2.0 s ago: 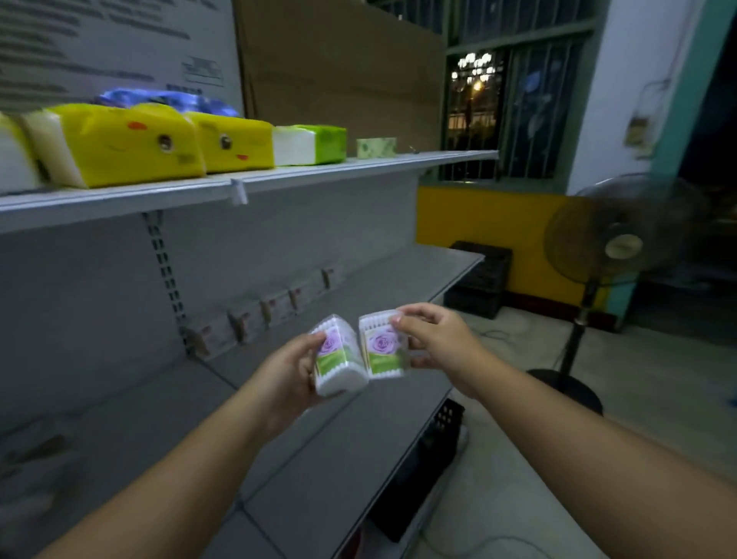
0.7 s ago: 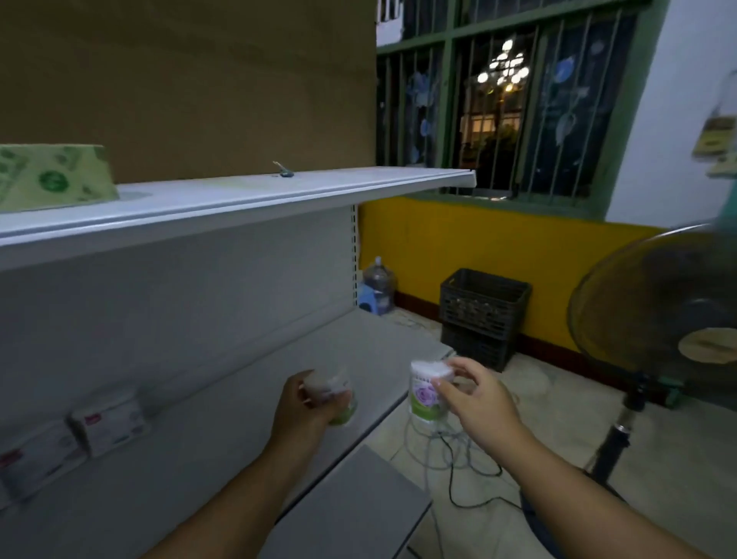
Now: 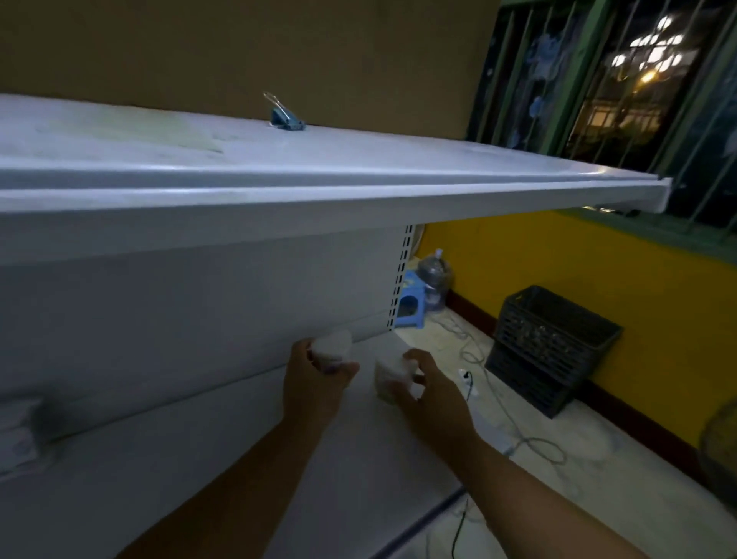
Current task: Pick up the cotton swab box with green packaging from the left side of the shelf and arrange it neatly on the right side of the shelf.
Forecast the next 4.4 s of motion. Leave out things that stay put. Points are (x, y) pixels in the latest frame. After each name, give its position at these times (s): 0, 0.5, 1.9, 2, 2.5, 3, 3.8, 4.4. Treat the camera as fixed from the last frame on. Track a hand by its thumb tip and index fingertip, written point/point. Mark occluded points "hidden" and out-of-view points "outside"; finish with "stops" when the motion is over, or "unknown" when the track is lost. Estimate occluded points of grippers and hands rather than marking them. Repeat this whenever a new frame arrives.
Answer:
green rose-label cotton swab box: (332, 350) (345, 333) (355, 329) stops
green rose-label cotton swab box: (394, 376) (381, 325) stops
left hand: (358, 365)/(323, 343) (368, 345)/(332, 334) outside outside unknown
right hand: (391, 379)/(400, 356) (374, 334)/(385, 318) (123, 547)/(83, 488) outside unknown

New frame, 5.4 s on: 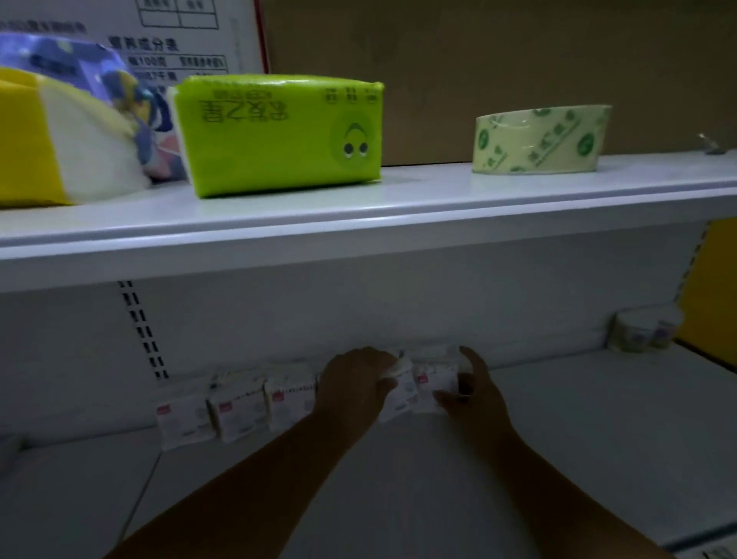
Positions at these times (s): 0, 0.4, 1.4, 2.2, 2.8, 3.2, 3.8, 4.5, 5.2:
left hand: (393, 367)/(393, 344) (389, 389)/(389, 344) (96, 439)/(98, 380) outside outside outside outside unknown
right hand: (434, 396)/(457, 349) (432, 387)/(447, 351) (188, 428)/(217, 396) outside outside outside outside outside outside

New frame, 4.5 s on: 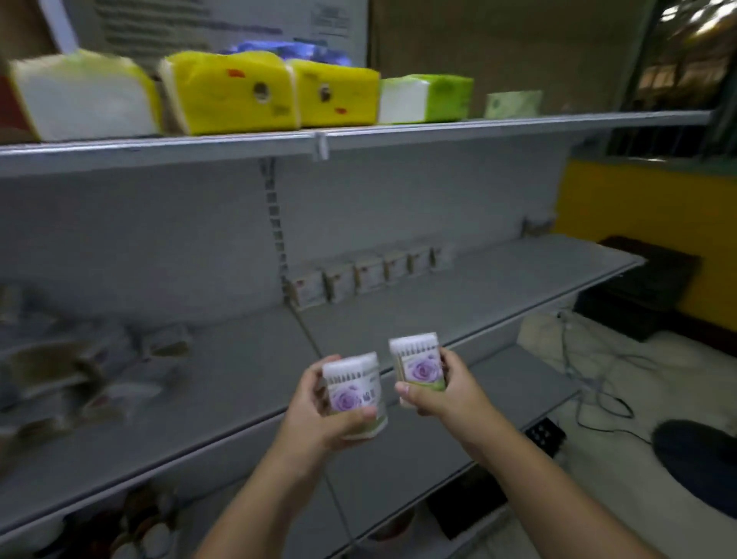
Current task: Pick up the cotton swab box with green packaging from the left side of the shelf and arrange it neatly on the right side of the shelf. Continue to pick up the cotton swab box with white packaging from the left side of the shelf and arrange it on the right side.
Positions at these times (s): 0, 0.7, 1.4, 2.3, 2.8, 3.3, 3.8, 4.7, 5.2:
green rose-label cotton swab box: (355, 396) (540, 296) (516, 241) (507, 230) stops
green rose-label cotton swab box: (418, 367) (581, 295) (536, 236) (523, 225) stops
white cotton swab pack: hidden hidden hidden hidden hidden hidden (151, 380) (142, 389) (218, 350)
white cotton swab pack: (153, 375) (153, 375) (153, 375) (153, 375) (153, 375) (153, 375) (153, 375) (193, 340) (231, 374)
left hand: (376, 423)/(348, 363) (564, 307)/(536, 284) (529, 250)/(517, 235) (518, 238)/(504, 231) (486, 259)/(466, 247) (303, 407)/(247, 394) (198, 416)/(146, 404) (154, 388)/(117, 389) unknown
right hand: (393, 395)/(412, 361) (569, 307)/(581, 289) (531, 244)/(531, 242) (519, 234)/(526, 241) (505, 249)/(517, 258) (358, 371)/(322, 352) (208, 378)/(196, 353) (201, 342)/(199, 331) (239, 376)/(239, 360)

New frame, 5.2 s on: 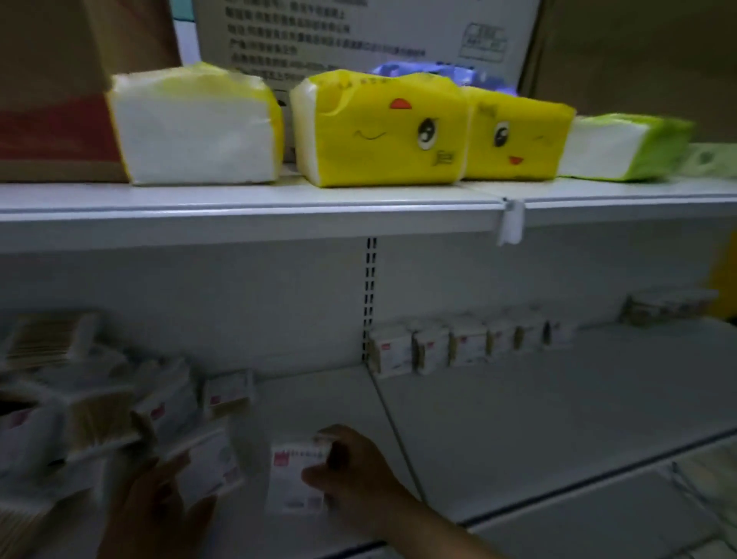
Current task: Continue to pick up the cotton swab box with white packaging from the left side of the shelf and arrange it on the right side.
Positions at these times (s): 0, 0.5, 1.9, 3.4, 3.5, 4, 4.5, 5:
white cotton swab pack: (285, 426) (362, 393) (396, 358) stops
white cotton swab pack: (298, 476) (447, 384) (437, 353) stops
white cotton swab pack: (167, 406) (167, 406) (167, 406) (398, 378) (444, 376) (481, 353) stops
white cotton swab pack: (228, 392) (228, 392) (228, 392) (458, 383) (494, 378) (510, 348) (509, 341) (509, 341)
right hand: (306, 475)/(309, 453) (445, 387)/(457, 368) (410, 399)/(386, 369) (457, 401)/(459, 366) (492, 392)/(502, 370) (515, 367)/(511, 326) (514, 344)/(503, 323) (370, 440)/(345, 436)

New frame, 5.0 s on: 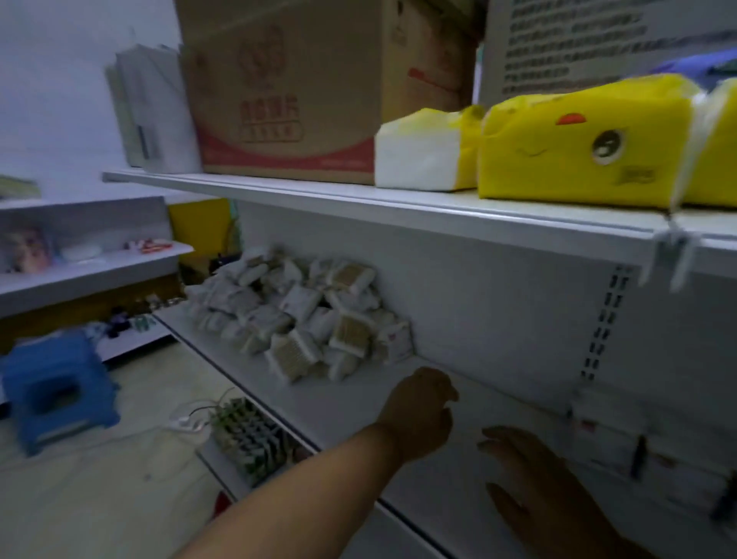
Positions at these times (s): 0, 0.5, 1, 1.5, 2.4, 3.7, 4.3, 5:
white cotton swab pack: (289, 357) (291, 352) (288, 338) (414, 393) outside outside outside outside
white cotton swab pack: hidden (369, 352) (367, 320) (503, 427) outside outside outside outside
left hand: (444, 404)/(453, 384) (301, 368)/(285, 331) (303, 353)/(288, 311) (409, 414)/(435, 391) outside outside (516, 480)/(514, 396) (254, 447)/(271, 413)
right hand: (483, 461)/(476, 450) (339, 359)/(375, 346) (355, 325)/(367, 325) (491, 441)/(494, 408) outside outside outside/(698, 523) (339, 400)/(355, 370)

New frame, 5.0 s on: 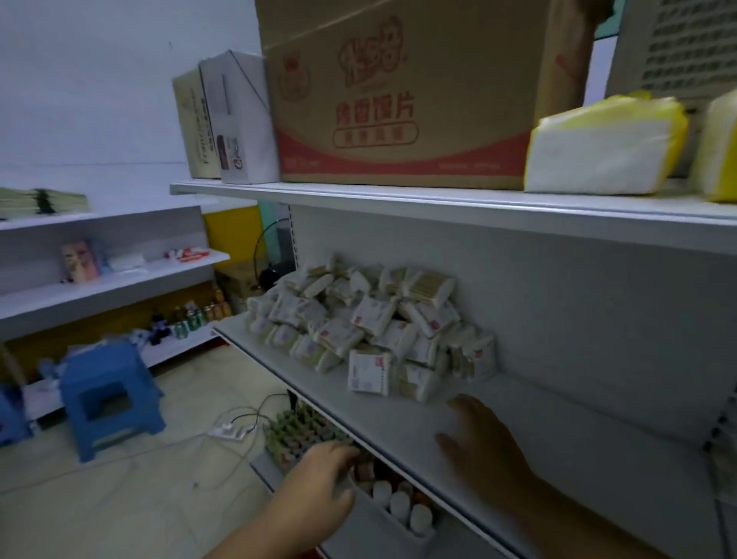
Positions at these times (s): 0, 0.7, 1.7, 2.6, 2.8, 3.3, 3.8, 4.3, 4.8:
white cotton swab pack: (339, 335) (337, 335) (518, 478) outside outside outside outside hidden hidden
white cotton swab pack: (370, 372) (370, 354) outside outside outside outside hidden hidden hidden
left hand: (355, 480)/(364, 440) (340, 336)/(336, 356) (507, 490)/(506, 486) outside outside/(725, 438) outside/(708, 425) (589, 494)/(567, 416) (360, 427)/(362, 383) (295, 369)/(307, 358)
right hand: (438, 426)/(449, 392) (371, 356)/(378, 349) outside outside outside outside outside (417, 449)/(417, 402) (322, 372)/(322, 348)

